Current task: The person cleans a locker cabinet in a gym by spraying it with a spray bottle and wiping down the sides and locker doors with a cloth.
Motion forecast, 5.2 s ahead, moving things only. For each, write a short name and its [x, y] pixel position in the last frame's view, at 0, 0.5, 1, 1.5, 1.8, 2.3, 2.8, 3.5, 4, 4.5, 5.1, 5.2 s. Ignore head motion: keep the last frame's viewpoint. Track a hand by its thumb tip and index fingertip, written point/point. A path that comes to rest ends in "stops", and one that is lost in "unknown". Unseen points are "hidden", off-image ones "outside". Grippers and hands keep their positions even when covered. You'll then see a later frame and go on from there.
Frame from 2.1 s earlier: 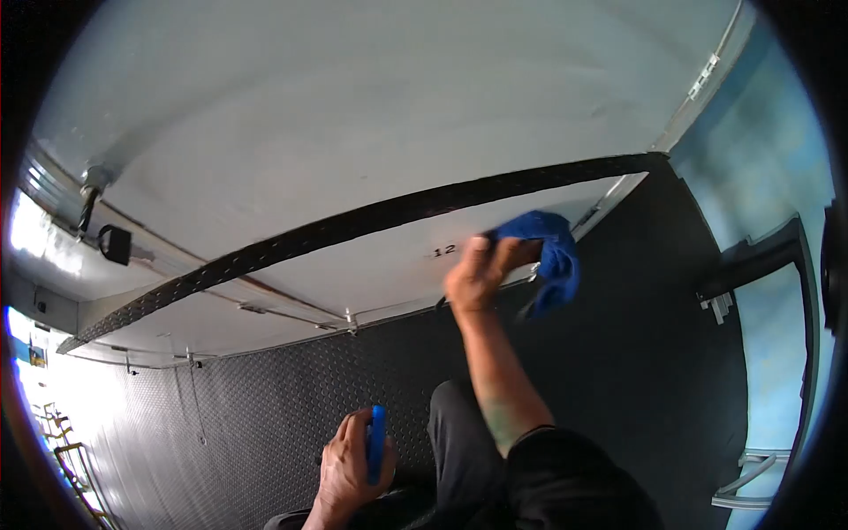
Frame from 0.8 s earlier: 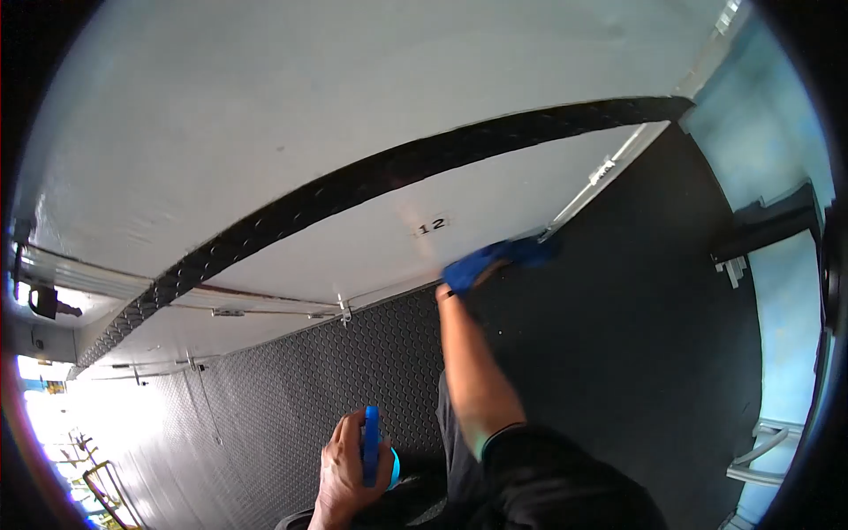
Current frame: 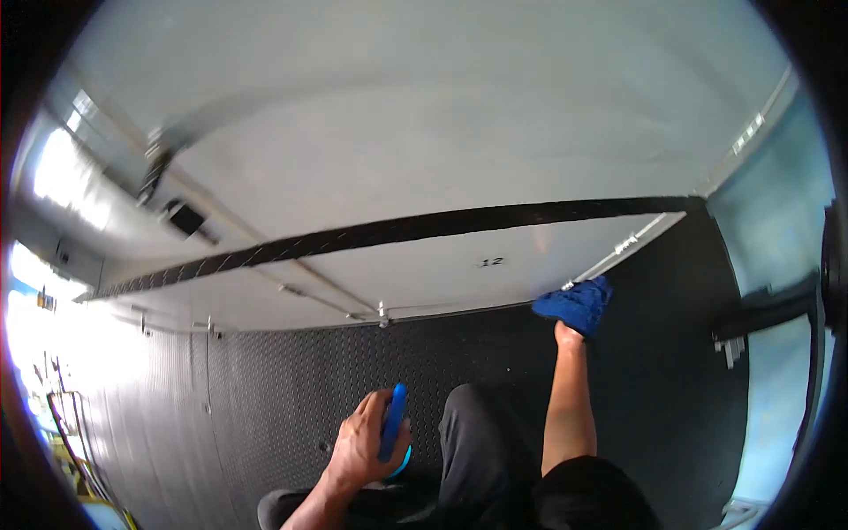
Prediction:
blue spray bottle: [395, 440] [336, 508] [253, 472] [309, 387] [333, 351] [303, 419] [336, 487] hidden hidden hidden hidden hidden
blue and gray cleaning cloth: [576, 303] [470, 358] [283, 312] hidden hidden hidden [343, 419] hidden hidden hidden hidden hidden
left hand: [405, 429]/[392, 396] [350, 494]/[317, 442] [222, 438]/[206, 420] [278, 393]/[279, 392] [307, 340]/[308, 341] [314, 409]/[315, 402] [347, 483]/[354, 445] unknown
right hand: [561, 291]/[568, 276] [477, 347]/[468, 324] [258, 321]/[237, 297] [417, 504]/[417, 494] outside [374, 398]/[380, 390] [359, 399]/[347, 394] unknown

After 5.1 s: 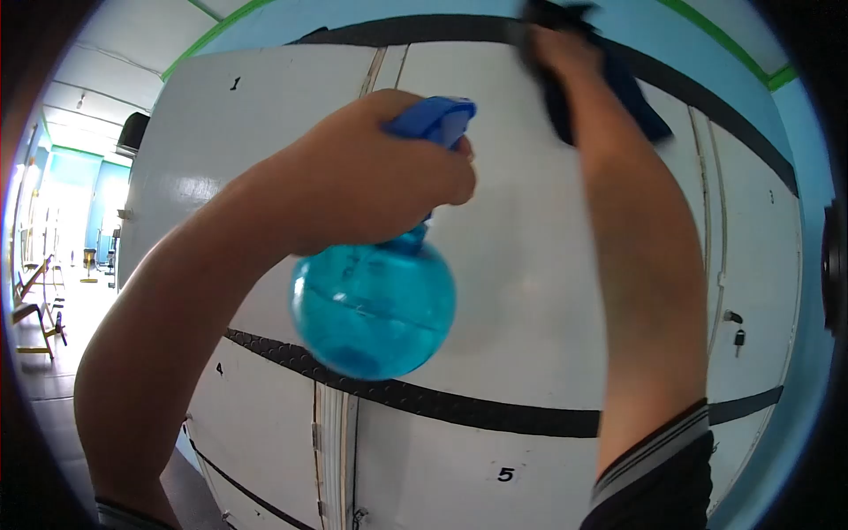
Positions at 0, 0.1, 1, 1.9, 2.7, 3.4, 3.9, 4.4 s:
blue spray bottle: [379, 276] [348, 297] [381, 419] [345, 513] outside outside outside outside
blue and gray cleaning cloth: [599, 82] [494, 83] [439, 226] [601, 423] [613, 521] outside outside outside
left hand: [461, 198]/[460, 172] [423, 224]/[422, 193] [419, 387]/[443, 283] [375, 508]/[385, 470] outside outside outside outside
right hand: [529, 38]/[536, 32] [427, 53]/[432, 42] [386, 243]/[374, 201] [581, 430]/[600, 404] [563, 516]/[591, 502] outside outside outside

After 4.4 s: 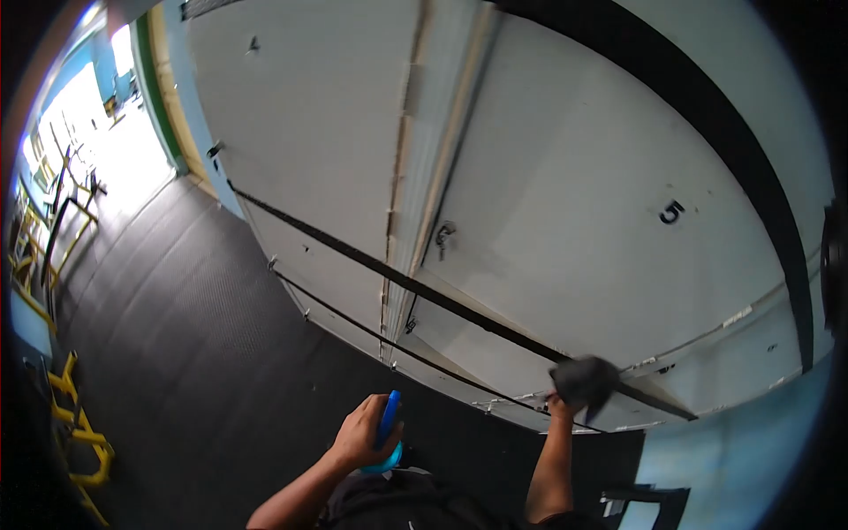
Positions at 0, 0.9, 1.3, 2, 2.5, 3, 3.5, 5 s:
blue spray bottle: [386, 443] [342, 428] [401, 412] [402, 406] [412, 417] [405, 406] [401, 415] [389, 409]
blue and gray cleaning cloth: [584, 383] [502, 358] [536, 375] [530, 354] [542, 396] [442, 343] [458, 382] [479, 400]
left hand: [400, 427]/[391, 401] [361, 426]/[359, 400] [411, 407]/[412, 391] [412, 403]/[414, 389] [421, 413]/[423, 400] [412, 401]/[411, 388] [408, 412]/[409, 397] [391, 409]/[392, 395]
right hand: [542, 372]/[552, 356] [478, 356]/[491, 349] [472, 347]/[504, 345] [500, 341]/[507, 330] [533, 383]/[544, 381] [425, 357]/[431, 349] [435, 372]/[448, 370] [464, 385]/[465, 385]

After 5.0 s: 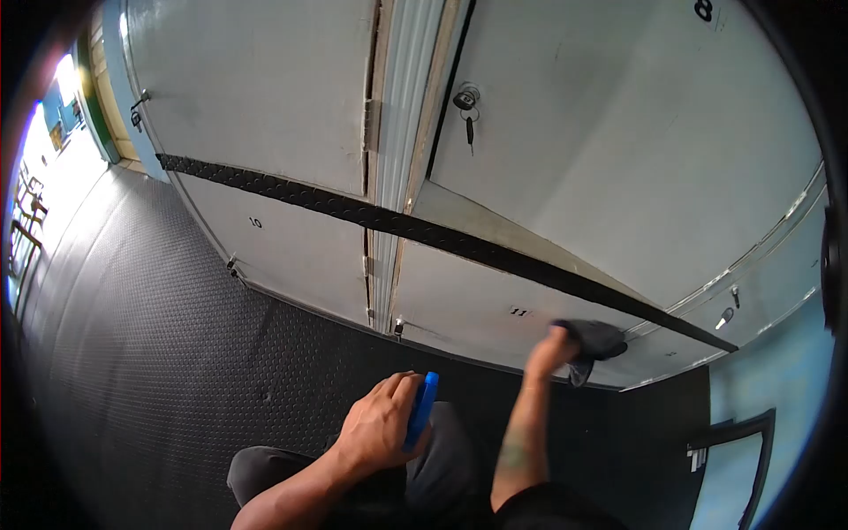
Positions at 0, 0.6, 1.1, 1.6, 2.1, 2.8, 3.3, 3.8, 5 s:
blue spray bottle: [419, 419] [413, 427] [408, 424] [422, 428] [415, 415] [396, 408] [362, 475] hidden hidden
blue and gray cleaning cloth: [591, 344] [551, 359] [417, 333] [465, 359] [475, 367] [370, 339] [327, 419] hidden hidden
left hand: [425, 417]/[417, 377] [422, 421]/[414, 381] [418, 412]/[410, 376] [431, 423]/[424, 387] [421, 411]/[412, 375] [402, 410]/[390, 367] [386, 453]/[381, 415] unknown
right hand: [557, 324]/[554, 325] [563, 350]/[552, 336] [430, 325]/[419, 329] [484, 349]/[476, 337] [510, 358]/[505, 356] [402, 346]/[391, 343] [389, 420]/[388, 418] unknown

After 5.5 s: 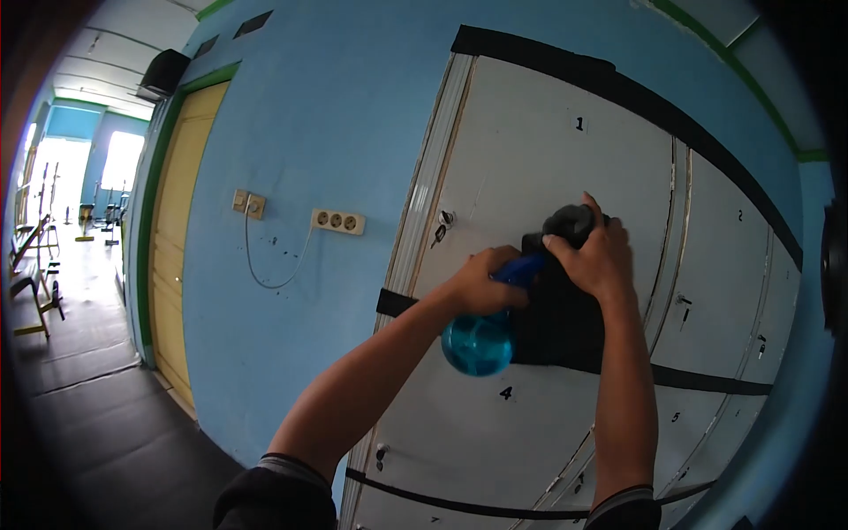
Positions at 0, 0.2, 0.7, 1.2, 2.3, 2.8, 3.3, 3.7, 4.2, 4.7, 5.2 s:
blue spray bottle: [481, 331] [475, 347] [474, 352] [479, 332] [451, 165] [390, 203] [370, 255] [331, 283] [362, 361] [371, 401] [360, 480]
blue and gray cleaning cloth: [556, 298] [535, 346] [503, 395] [518, 359] [585, 86] [675, 184] [452, 151] [672, 258] [569, 292] [413, 301] [542, 383]
white locker door number 1: [550, 192] [533, 200] stops
left hand: [522, 303]/[527, 273] [514, 316]/[523, 280] [522, 308]/[525, 284] [520, 294]/[530, 267] [495, 123]/[493, 114] [427, 160]/[435, 147] [413, 226]/[439, 188] [371, 263]/[405, 219] [383, 346]/[414, 317] [390, 395]/[412, 361] [373, 479]/[392, 457]
right hand: [568, 247]/[593, 215] [488, 207]/[503, 179] [444, 204]/[453, 205] [550, 321]/[562, 315] [531, 65]/[550, 45] [662, 158]/[683, 148] [417, 190]/[409, 156] [668, 233]/[683, 223] [533, 299]/[567, 269] [376, 317]/[407, 281] [493, 370]/[546, 362]

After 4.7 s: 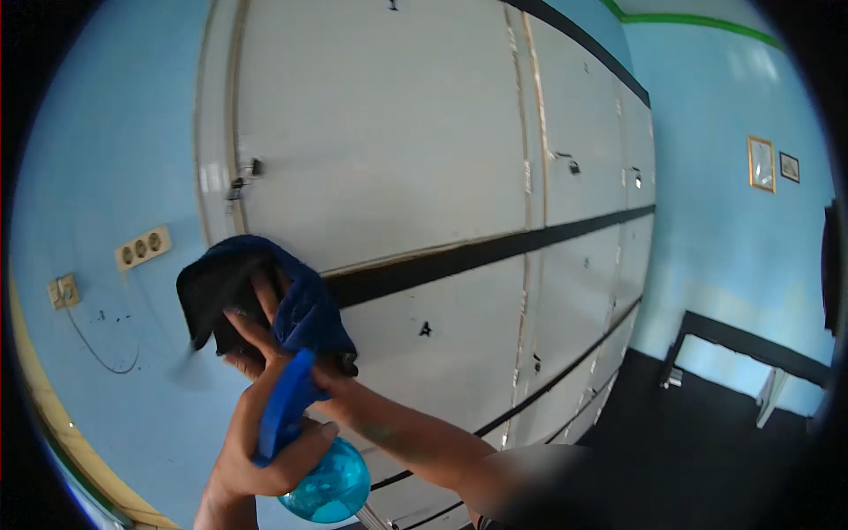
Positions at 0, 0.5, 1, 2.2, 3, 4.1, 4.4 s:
blue spray bottle: [318, 461] [375, 519] outside outside outside outside outside
blue and gray cleaning cloth: [265, 298] [460, 300] [526, 355] [378, 481] [378, 509] [416, 499] [480, 485]
left hand: [330, 439]/[318, 379] [384, 509]/[376, 475] [427, 515]/[416, 495] outside/[461, 527] outside outside outside
right hand: [237, 346]/[244, 277] [399, 317]/[447, 276] [501, 355]/[526, 333] [378, 498]/[373, 482] [354, 527]/[356, 506] [406, 527]/[409, 520] [462, 501]/[470, 495]

